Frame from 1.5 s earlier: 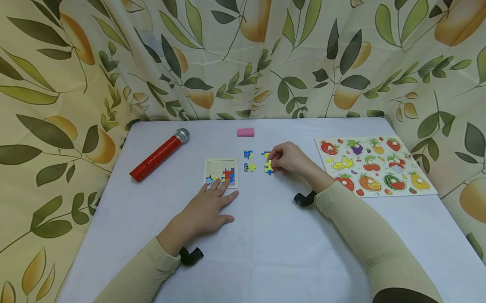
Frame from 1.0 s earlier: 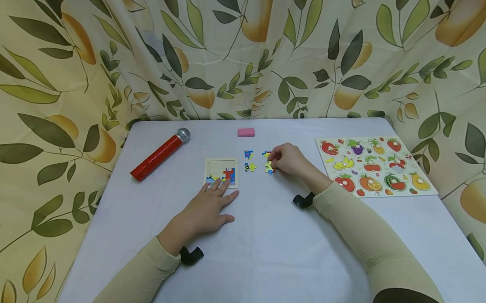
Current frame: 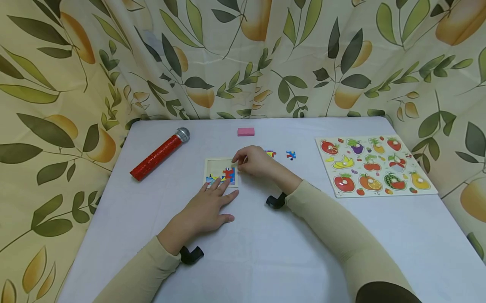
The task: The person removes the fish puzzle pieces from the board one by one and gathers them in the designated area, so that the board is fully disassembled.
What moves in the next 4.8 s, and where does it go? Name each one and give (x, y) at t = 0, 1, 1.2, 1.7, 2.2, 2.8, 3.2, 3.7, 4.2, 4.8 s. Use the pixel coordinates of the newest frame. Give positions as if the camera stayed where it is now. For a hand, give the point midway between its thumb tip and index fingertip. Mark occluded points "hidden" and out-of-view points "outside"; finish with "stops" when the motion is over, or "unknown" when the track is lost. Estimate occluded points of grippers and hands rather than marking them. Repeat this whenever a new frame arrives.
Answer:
red fish-tail puzzle piece: (229, 173) (228, 173) (228, 174) (228, 173) (228, 170) (240, 167) (260, 164) (287, 165) (293, 168) (292, 167)
right hand: (244, 166) (234, 173) (234, 172) (235, 171) (235, 166) (248, 162) (267, 160) (294, 161) (301, 165) (300, 165)

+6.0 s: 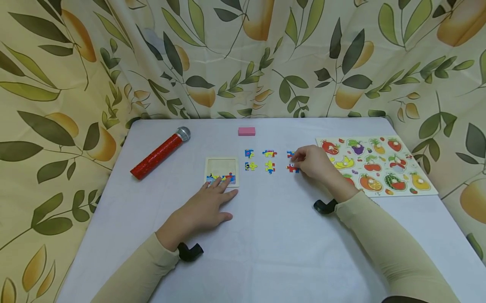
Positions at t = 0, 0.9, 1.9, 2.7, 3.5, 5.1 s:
blue corner puzzle piece with yellow patch: (210, 178) (210, 178) (211, 179) (210, 179) (213, 174) (250, 180)
left hand: (244, 202) (224, 194) (223, 199) unknown
right hand: (300, 163) (238, 163) (221, 179) (220, 174) (223, 170) (260, 176)

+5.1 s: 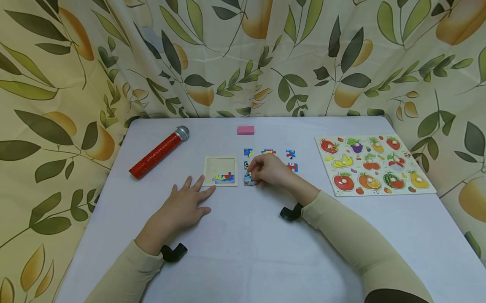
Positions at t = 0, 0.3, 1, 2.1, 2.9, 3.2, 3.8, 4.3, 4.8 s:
right hand: (259, 175) (259, 177) (258, 178) (231, 172) (227, 179) (227, 178) (227, 176) stops

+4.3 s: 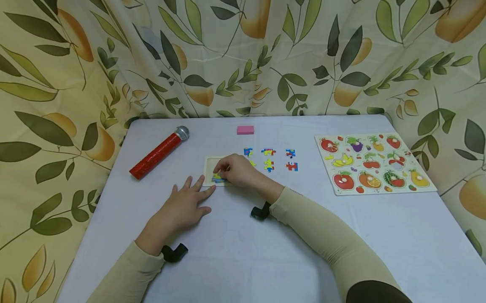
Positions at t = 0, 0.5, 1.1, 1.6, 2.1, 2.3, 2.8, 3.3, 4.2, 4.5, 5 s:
yellow and blue edge puzzle piece: (219, 178) (217, 177) (235, 171) (265, 173) (269, 180) (269, 181) (269, 180) (269, 180) hidden hidden hidden
right hand: (226, 174) (226, 173) (244, 168) (274, 171) (278, 177) (278, 178) (278, 178) (278, 177) (262, 174) (244, 173) (235, 180)

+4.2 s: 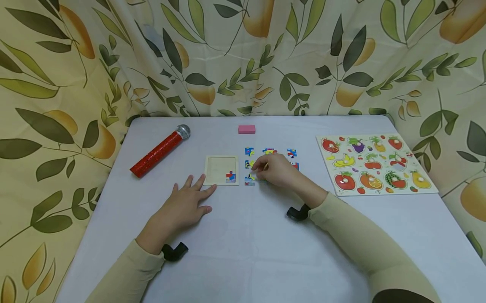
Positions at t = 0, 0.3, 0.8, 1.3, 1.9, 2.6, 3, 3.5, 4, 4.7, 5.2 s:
red and blue corner puzzle piece: (231, 177) (231, 177) (231, 177) (230, 176) (229, 175) (228, 175) (229, 175) (247, 169) (278, 171) (295, 180) (293, 180)
right hand: (263, 173) (245, 172) (236, 179) (236, 181) (237, 178) (235, 176) (235, 173) (253, 170) (285, 171) (302, 177) (300, 178)

